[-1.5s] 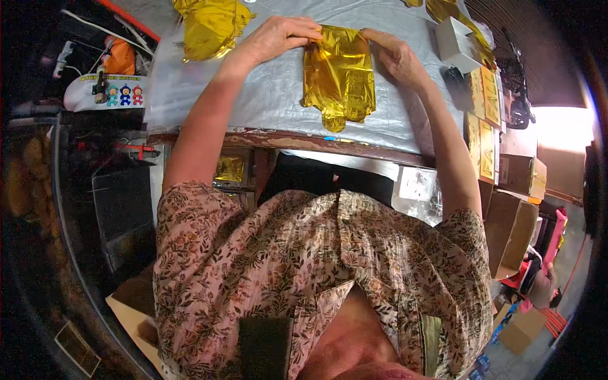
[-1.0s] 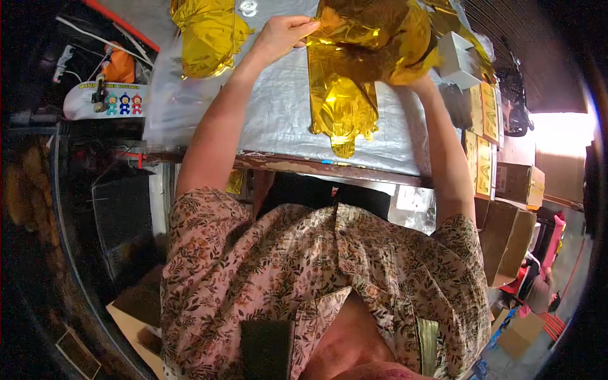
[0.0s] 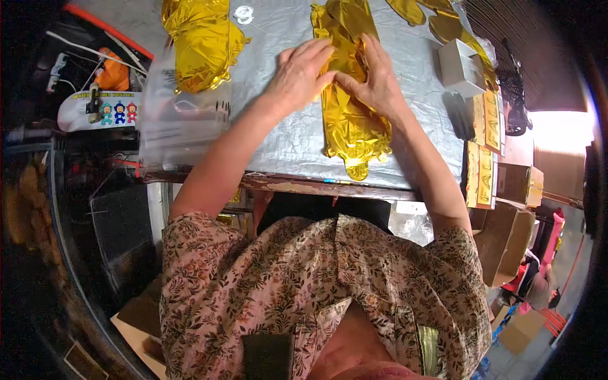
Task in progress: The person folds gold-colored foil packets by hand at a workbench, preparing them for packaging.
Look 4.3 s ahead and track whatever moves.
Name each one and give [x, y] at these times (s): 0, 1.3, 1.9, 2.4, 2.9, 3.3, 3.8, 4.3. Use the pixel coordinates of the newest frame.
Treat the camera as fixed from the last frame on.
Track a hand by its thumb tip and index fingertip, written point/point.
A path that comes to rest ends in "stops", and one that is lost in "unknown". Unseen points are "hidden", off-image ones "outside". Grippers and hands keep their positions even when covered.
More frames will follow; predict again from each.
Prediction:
left hand: [332, 73]/[330, 48] [338, 68]/[337, 58] [339, 69]/[344, 51] [341, 70]/[351, 56] [340, 71]/[349, 55] [345, 71]/[355, 51] [346, 73]/[343, 59] [347, 72]/[348, 45]
right hand: [344, 70]/[366, 35] [353, 74]/[363, 44] [348, 73]/[357, 47] [370, 62]/[374, 46] [361, 65]/[373, 55] [381, 59]/[386, 60] [384, 63]/[380, 51] [367, 79]/[367, 56]

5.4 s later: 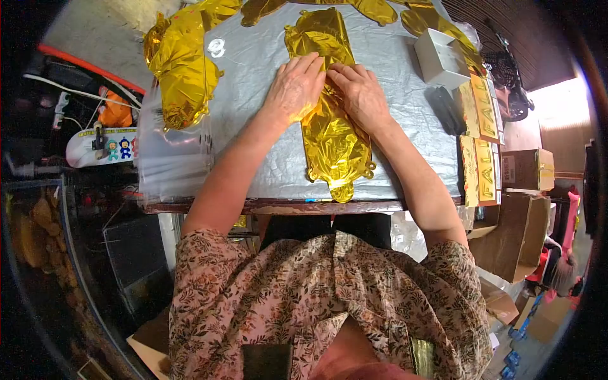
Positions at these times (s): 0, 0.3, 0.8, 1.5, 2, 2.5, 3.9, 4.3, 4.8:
gold foil balloon: [329, 100] [329, 100] [331, 100] [331, 103] [332, 106] [333, 110] [335, 106] [332, 106] [322, 58]
left hand: [323, 77]/[321, 60] [322, 73]/[323, 59] [322, 76]/[322, 62] [325, 80]/[330, 61] [324, 80]/[329, 62] [315, 78]/[321, 57] [310, 92]/[336, 75] [314, 95]/[323, 79] [305, 58]/[284, 82]
right hand: [338, 90]/[330, 71] [332, 93]/[328, 72] [359, 72]/[352, 53] [368, 73]/[352, 57] [368, 82]/[353, 70] [366, 84]/[351, 72] [368, 84]/[352, 74] [370, 84]/[352, 73] [351, 76]/[352, 71]

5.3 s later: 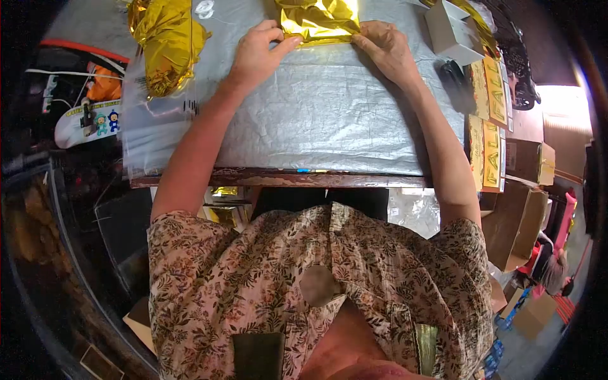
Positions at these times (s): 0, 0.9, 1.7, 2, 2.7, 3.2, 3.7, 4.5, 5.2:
left hand: [296, 42]/[282, 44] [300, 39]/[281, 46] [290, 37]/[280, 18] [332, 30]/[339, 4] [332, 34]/[332, 1] stops
right hand: [355, 38]/[355, 36] [357, 39]/[361, 43] [354, 41]/[365, 46] [353, 42]/[363, 39] [339, 36]/[345, 12] [335, 15]/outside [366, 13]/outside [365, 13]/outside outside

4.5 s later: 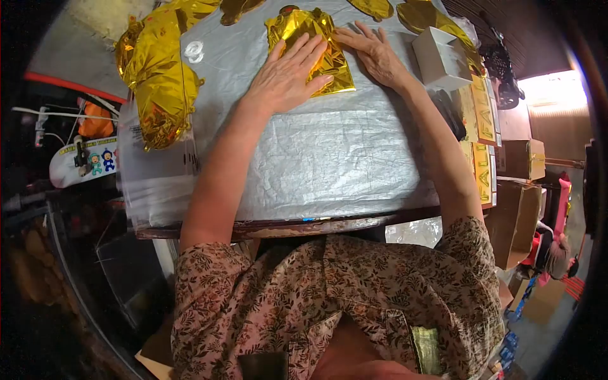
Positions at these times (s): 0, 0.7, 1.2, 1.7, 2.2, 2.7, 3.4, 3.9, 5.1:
left hand: [328, 78]/[322, 40] [328, 78]/[320, 40] [327, 78]/[321, 39] [330, 79]/[323, 39] [330, 80]/[328, 40] [329, 79]/[332, 44] stops
right hand: [355, 50]/[334, 36] [333, 34]/[339, 26] [358, 51]/[339, 39] [351, 59]/[332, 49] [358, 62]/[334, 53] [357, 67]/[332, 58] [375, 84]/[346, 79] [366, 84]/[347, 69] [363, 85]/[345, 73]

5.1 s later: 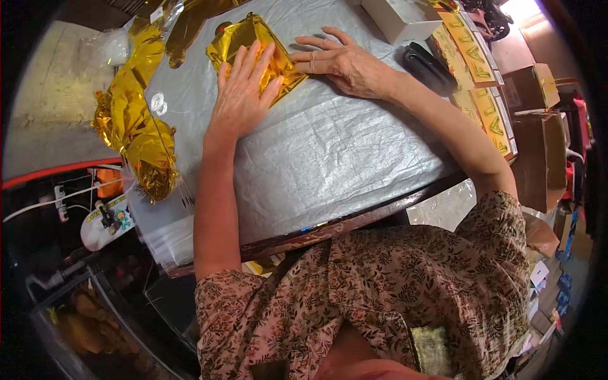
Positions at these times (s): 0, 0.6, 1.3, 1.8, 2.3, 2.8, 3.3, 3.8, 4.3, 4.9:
gold foil balloon: [255, 60] [259, 57] [259, 58] [256, 57] [254, 57] [253, 55] [244, 69] [244, 89] [273, 140] [279, 141]
left hand: [279, 81]/[271, 46] [278, 81]/[268, 44] [279, 81]/[271, 45] [281, 81]/[268, 43] [284, 85]/[271, 40] [277, 79]/[252, 35] [230, 84]/[208, 77] [250, 122]/[243, 99] [267, 144]/[270, 116] [270, 144]/[271, 109]
right hand: [320, 73]/[295, 69] [315, 74]/[291, 75] [317, 69]/[298, 65] [311, 70]/[292, 74] [307, 76]/[295, 79] [296, 78]/[291, 76] [303, 84]/[305, 85] [306, 105]/[296, 84] [313, 110]/[298, 99] [307, 104]/[299, 97]

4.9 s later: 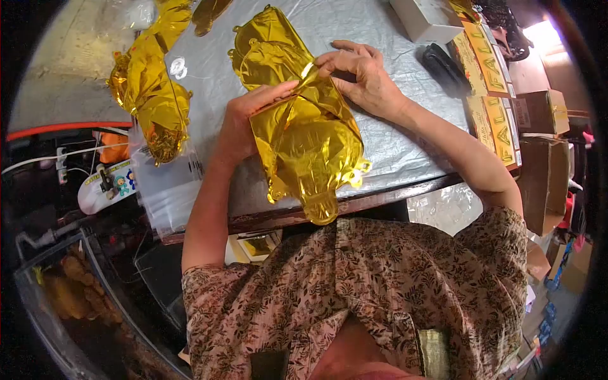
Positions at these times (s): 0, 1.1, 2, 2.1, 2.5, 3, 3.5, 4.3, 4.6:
gold foil balloon: [296, 114] [272, 65] [265, 62] [269, 60] [269, 56] [273, 58] [275, 56] [271, 52] [290, 33]
left hand: [289, 114]/[294, 82] [258, 102]/[249, 104] [282, 93]/[275, 62] [283, 93]/[275, 62] [285, 94]/[274, 60] [283, 94]/[275, 62] [284, 93]/[275, 62] [277, 88]/[242, 46] [269, 82]/[228, 61]
right hand: [328, 83]/[321, 76] [319, 74]/[323, 64] [314, 73]/[326, 65] [309, 59]/[318, 49] [290, 27]/[301, 24] [279, 18]/[303, 2] [285, 23]/[310, 18] [286, 19]/[284, 24] [323, 6]/[314, 9]

